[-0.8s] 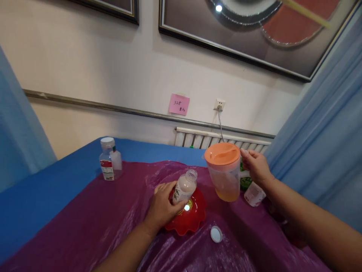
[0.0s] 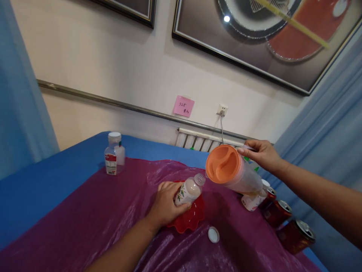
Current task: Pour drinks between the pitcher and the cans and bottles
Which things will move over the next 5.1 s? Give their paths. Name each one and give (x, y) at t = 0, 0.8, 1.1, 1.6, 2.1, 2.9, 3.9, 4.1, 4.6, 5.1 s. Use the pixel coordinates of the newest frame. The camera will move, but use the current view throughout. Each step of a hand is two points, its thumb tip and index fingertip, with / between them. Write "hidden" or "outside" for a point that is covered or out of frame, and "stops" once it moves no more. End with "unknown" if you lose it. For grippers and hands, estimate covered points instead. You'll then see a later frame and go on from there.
clear pitcher with orange lid: (235, 170) (235, 170) (236, 169) (237, 167) (238, 167) (240, 166) (243, 165) (244, 165) (243, 167) (242, 167)
right hand: (236, 150)/(248, 157) (233, 151)/(248, 155) (234, 150)/(250, 154) (235, 148)/(252, 152) (235, 149)/(252, 152) (234, 147)/(251, 151) (235, 146)/(254, 149) stops

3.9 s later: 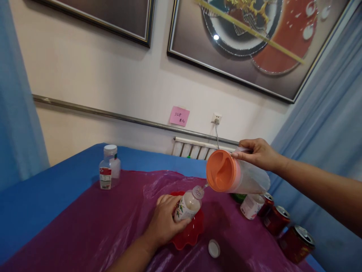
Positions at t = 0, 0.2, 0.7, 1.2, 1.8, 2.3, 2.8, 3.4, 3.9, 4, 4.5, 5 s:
clear pitcher with orange lid: (237, 174) (238, 174) (238, 177) (235, 178) (235, 177) (229, 181) (220, 175) (215, 171) stops
small bottle with white leaf-print label: (188, 205) (189, 205) (190, 205) (190, 206) (190, 206) (190, 206) (185, 201) (183, 199) (185, 199) (184, 201) (188, 203) (189, 206)
white bottle cap: (214, 249) (214, 249) (214, 249) (214, 249) (214, 249) (214, 249) (214, 249) (214, 249) (216, 244) (215, 235) (201, 186) (201, 189)
left hand: (188, 220)/(187, 201) (188, 220)/(188, 201) (188, 221)/(188, 202) (189, 222)/(188, 203) (188, 222)/(188, 203) (188, 221)/(187, 205) (182, 212)/(178, 193) (182, 207)/(177, 191) (184, 210)/(179, 192) (184, 210)/(179, 192) (185, 217)/(185, 197) (186, 220)/(188, 200)
right hand: (230, 155)/(248, 157) (231, 155)/(249, 157) (230, 156)/(249, 157) (229, 157)/(249, 158) (229, 158)/(246, 160) (226, 163)/(242, 164) unknown

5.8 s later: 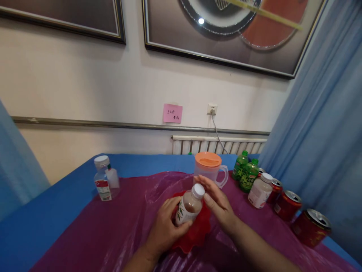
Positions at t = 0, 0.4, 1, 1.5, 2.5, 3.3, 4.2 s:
white bottle cap: (199, 190) (199, 192) (201, 192) (203, 194) (200, 191) (202, 194) (204, 198)
left hand: (187, 221)/(187, 200) (188, 221)/(187, 201) (188, 221)/(188, 201) (190, 224)/(190, 204) (188, 221)/(188, 202) (189, 226)/(191, 205) (191, 230)/(193, 208)
right hand: (202, 197)/(200, 179) (201, 197)/(198, 182) (198, 200)/(198, 185) (205, 201)/(197, 188) (199, 203)/(199, 185) (205, 201)/(195, 188) (201, 205)/(201, 185)

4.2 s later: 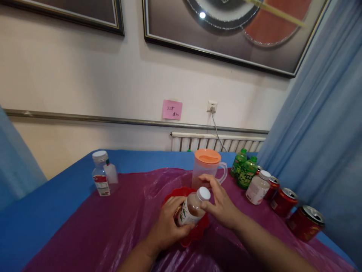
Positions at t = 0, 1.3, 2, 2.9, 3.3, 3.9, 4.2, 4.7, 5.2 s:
small bottle with white leaf-print label: (192, 209) (190, 207) (203, 200) (276, 206) (278, 209) stops
white bottle cap: (204, 194) (200, 190) (215, 185) (288, 192) stops
clear water bottle with red label: (102, 176) (102, 176) (102, 176) (102, 176) (102, 176) (99, 186) (130, 171) (190, 197) (195, 199)
white water bottle cap: (100, 155) (100, 155) (100, 155) (100, 155) (100, 155) (99, 166) (155, 158) (216, 199) (219, 201)
left hand: (190, 225)/(191, 204) (188, 220)/(189, 202) (188, 213)/(183, 188) (178, 197)/(176, 188) (170, 197)/(169, 192) (166, 202)/(167, 198) (160, 200)/(147, 188) (176, 202)/(177, 188) (181, 205)/(185, 189)
right hand: (200, 201)/(200, 182) (197, 194)/(201, 185) (199, 206)/(208, 185) (274, 197)/(289, 196) (194, 221)/(193, 199) (96, 173)/(96, 161) (144, 164)/(148, 151) (211, 206)/(210, 188) (219, 209)/(218, 188)

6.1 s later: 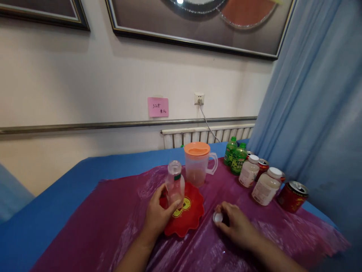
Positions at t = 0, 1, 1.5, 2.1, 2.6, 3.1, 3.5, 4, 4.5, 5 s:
clear pitcher with orange lid: (196, 163) (199, 165) (209, 158) (209, 153) (209, 152) (208, 153) (209, 154) (209, 154) (208, 151) (209, 151)
clear water bottle with red label: (175, 186) (177, 189) (181, 190) (182, 192) stops
left hand: (178, 199)/(168, 184) (175, 202)/(169, 186) (180, 205)/(173, 187) (181, 208)/(175, 189) (181, 209)/(176, 189) stops
right hand: (220, 220)/(218, 216) (212, 149)/(217, 159) (212, 133)/(227, 141) (205, 134)/(224, 135) (204, 133)/(223, 135) (201, 135)/(222, 135) (200, 137)/(220, 136) (200, 137)/(220, 137) (199, 135)/(218, 134) (199, 135)/(220, 132)

